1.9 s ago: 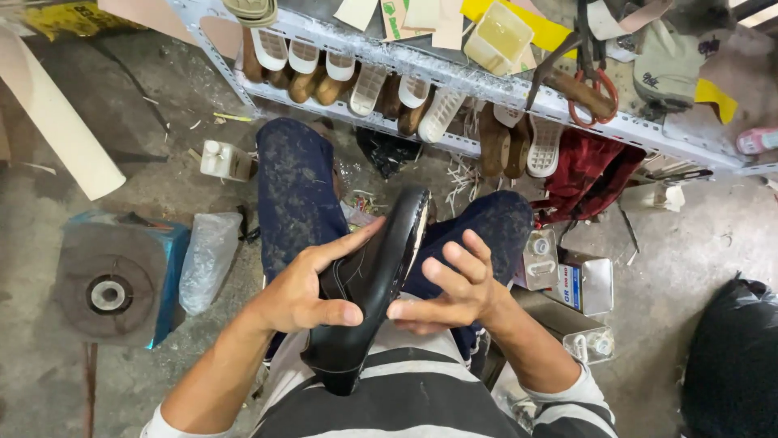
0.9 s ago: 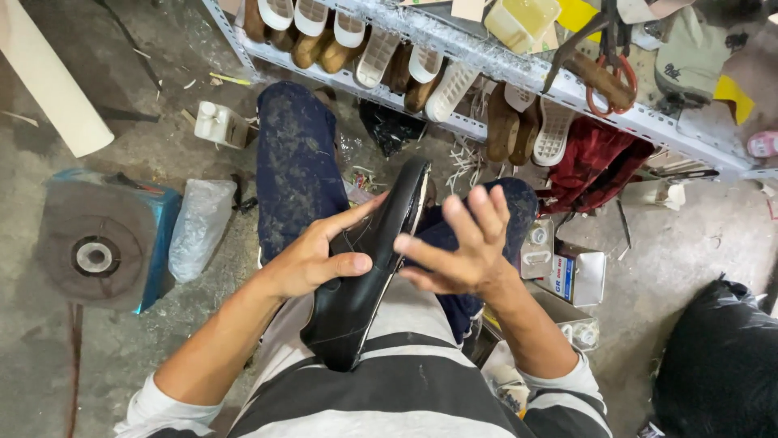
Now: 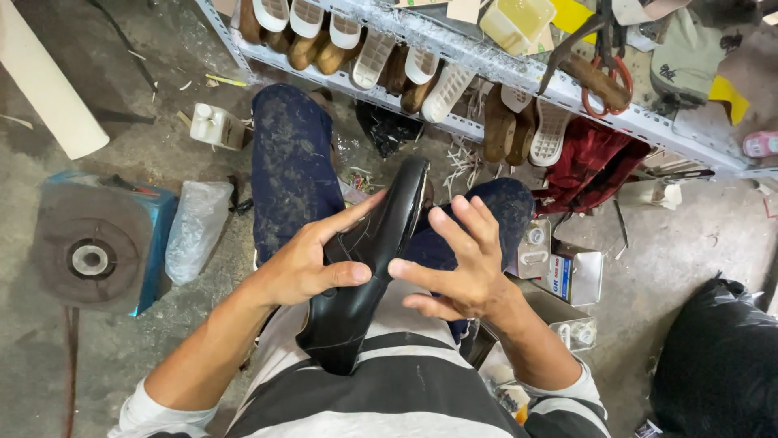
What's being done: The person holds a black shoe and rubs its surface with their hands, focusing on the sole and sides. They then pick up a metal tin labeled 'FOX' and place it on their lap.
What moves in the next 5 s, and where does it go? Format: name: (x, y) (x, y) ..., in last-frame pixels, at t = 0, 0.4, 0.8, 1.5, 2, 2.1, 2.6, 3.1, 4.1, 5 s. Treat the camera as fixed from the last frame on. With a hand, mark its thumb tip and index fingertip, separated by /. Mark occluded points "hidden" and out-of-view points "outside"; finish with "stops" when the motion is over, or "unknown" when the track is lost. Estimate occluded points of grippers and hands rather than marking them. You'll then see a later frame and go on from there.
black leather shoe: (363, 268) (366, 265) (368, 267) (373, 269) (372, 266) (367, 259) (339, 222) (335, 224) (378, 292) (369, 286)
left hand: (373, 273)/(384, 189) (373, 282)/(385, 188) (368, 295)/(381, 193) (366, 304)/(378, 201) (363, 296)/(378, 198) (358, 280)/(373, 192) (315, 199)/(343, 160) (311, 196)/(331, 151) (378, 273)/(386, 198) (364, 263)/(367, 196)
right hand: (404, 303)/(393, 273) (422, 280)/(411, 235) (425, 289)/(415, 242) (448, 276)/(423, 225) (461, 235)/(438, 187) (476, 209)/(450, 178) (499, 59)/(520, 22) (522, 24)/outside (422, 325)/(410, 284) (416, 362)/(397, 325)

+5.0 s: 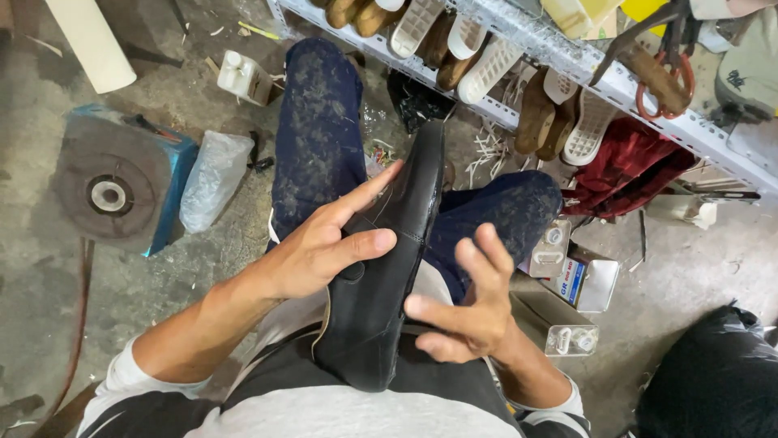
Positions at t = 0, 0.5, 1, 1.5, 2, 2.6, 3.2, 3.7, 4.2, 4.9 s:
black leather shoe: (388, 259) (384, 259) (379, 256) stops
left hand: (388, 235)/(397, 165) (387, 236)/(386, 163) (385, 234)/(383, 161) (382, 232)/(383, 160) (377, 234)/(383, 160) (381, 235)/(388, 161) (379, 233)/(385, 165) (381, 228)/(382, 163) (382, 229)/(381, 161) (381, 231)/(390, 163)
right hand: (425, 343)/(410, 304) (415, 372)/(394, 328) (415, 370)/(390, 327) (419, 348)/(397, 308) (413, 339)/(396, 296) (428, 295)/(413, 246) (420, 301)/(415, 243) (421, 356)/(395, 310) (431, 333)/(410, 279) (434, 297)/(416, 242)

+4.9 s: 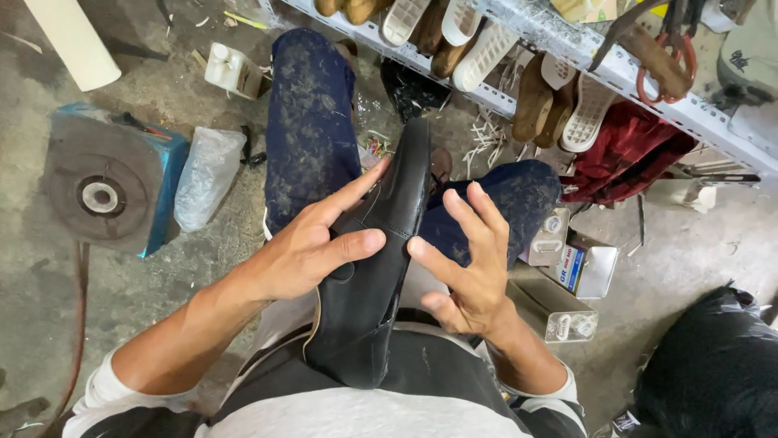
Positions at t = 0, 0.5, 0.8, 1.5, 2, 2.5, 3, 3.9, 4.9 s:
black leather shoe: (373, 255) (372, 199) (363, 176) (409, 179) (417, 208) (415, 207) (407, 215) (397, 238) (394, 246)
left hand: (378, 236)/(385, 162) (348, 195)/(374, 160) (342, 158)/(361, 123) (410, 171)/(407, 94) (424, 207)/(423, 125) (423, 205)/(423, 128) (416, 189)/(419, 138) (407, 194)/(418, 181) (404, 210)/(414, 229)
right hand: (434, 300)/(414, 244) (571, 61)/(616, 14) (568, 8)/outside (453, 312)/(451, 249) (446, 313)/(440, 265) (443, 319)/(430, 276) (441, 320)/(437, 279) (429, 314)/(425, 291) (422, 319)/(410, 294)

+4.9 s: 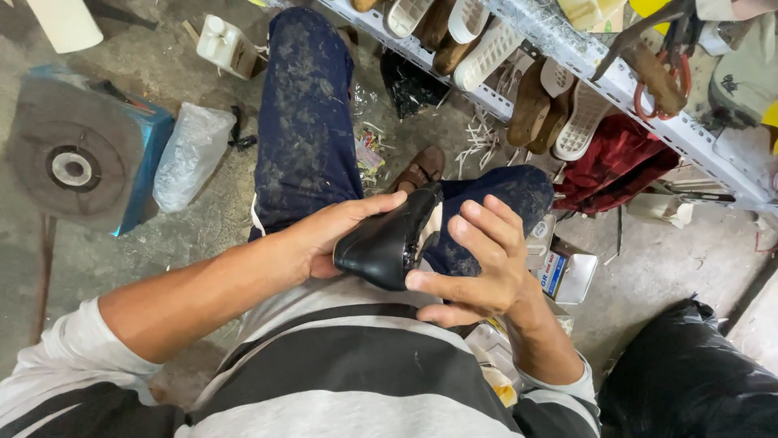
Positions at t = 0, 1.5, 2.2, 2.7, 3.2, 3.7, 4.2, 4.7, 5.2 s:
black leather shoe: (391, 240) (388, 231) (392, 223) (393, 212) (394, 218) (395, 229) (385, 224) (437, 132) (415, 161)
left hand: (406, 203)/(412, 224) (408, 188)/(405, 175) (399, 187)/(400, 152) (399, 187)/(396, 136) (402, 194)/(401, 144) (403, 195)/(397, 159) (397, 185)/(404, 187) (432, 179)/(383, 68) (403, 113)/(433, 149)
right hand: (419, 315)/(410, 289) (421, 344)/(406, 296) (440, 349)/(411, 294) (437, 350)/(409, 294) (467, 283)/(450, 234) (441, 281)/(454, 223) (483, 358)/(486, 366) (487, 184)/(520, 155) (628, 4)/outside

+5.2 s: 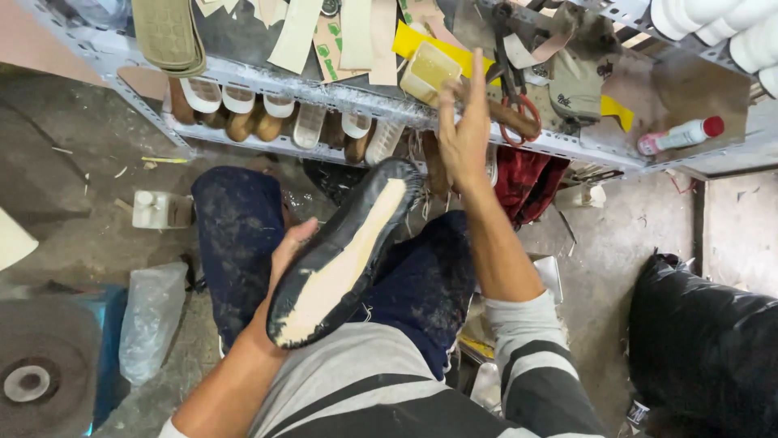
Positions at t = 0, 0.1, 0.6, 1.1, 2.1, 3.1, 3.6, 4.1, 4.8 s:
black leather shoe: (342, 254) (338, 253) (311, 221) (353, 283) (351, 286) (351, 280) (339, 290) (330, 291) (313, 304)
left hand: (317, 222)/(353, 239) (313, 223)/(353, 233) (280, 212)/(288, 187) (320, 299)/(331, 255) (338, 251)/(333, 231) (314, 272)/(320, 235) (301, 302)/(312, 251) (285, 304)/(298, 255) (283, 332)/(305, 267)
right hand: (446, 90)/(481, 53) (432, 98)/(442, 76) (440, 129)/(444, 108) (376, 332)/(398, 293) (395, 286)/(384, 250) (394, 311)/(386, 263) (405, 344)/(390, 292) (403, 355)/(383, 307) (425, 329)/(398, 284)

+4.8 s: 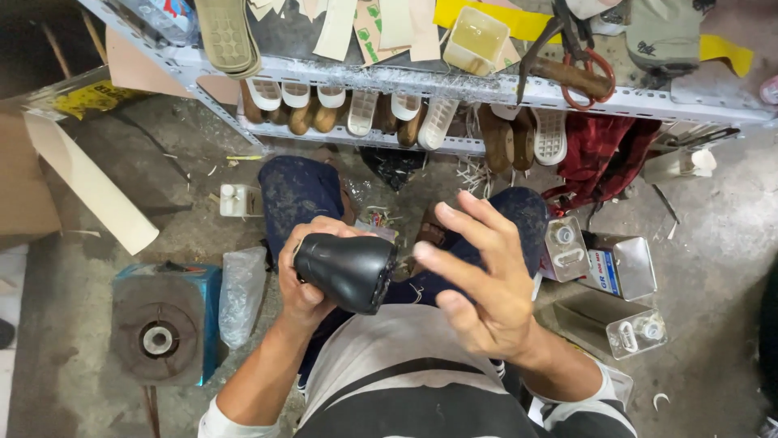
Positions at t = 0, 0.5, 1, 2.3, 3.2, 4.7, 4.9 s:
black leather shoe: (345, 270) (352, 276) (346, 230) (361, 232) (377, 274) (345, 229) (345, 219)
left hand: (316, 292)/(340, 237) (322, 293)/(341, 238) (306, 182)/(345, 191) (343, 217)/(361, 199) (348, 280)/(370, 203) (311, 209)/(362, 210) (316, 207)/(346, 204)
right hand: (449, 294)/(424, 250) (434, 288)/(450, 234) (396, 273)/(397, 215) (414, 239)/(406, 188) (442, 274)/(421, 231) (496, 49)/(501, 15) (492, 100)/(492, 92)

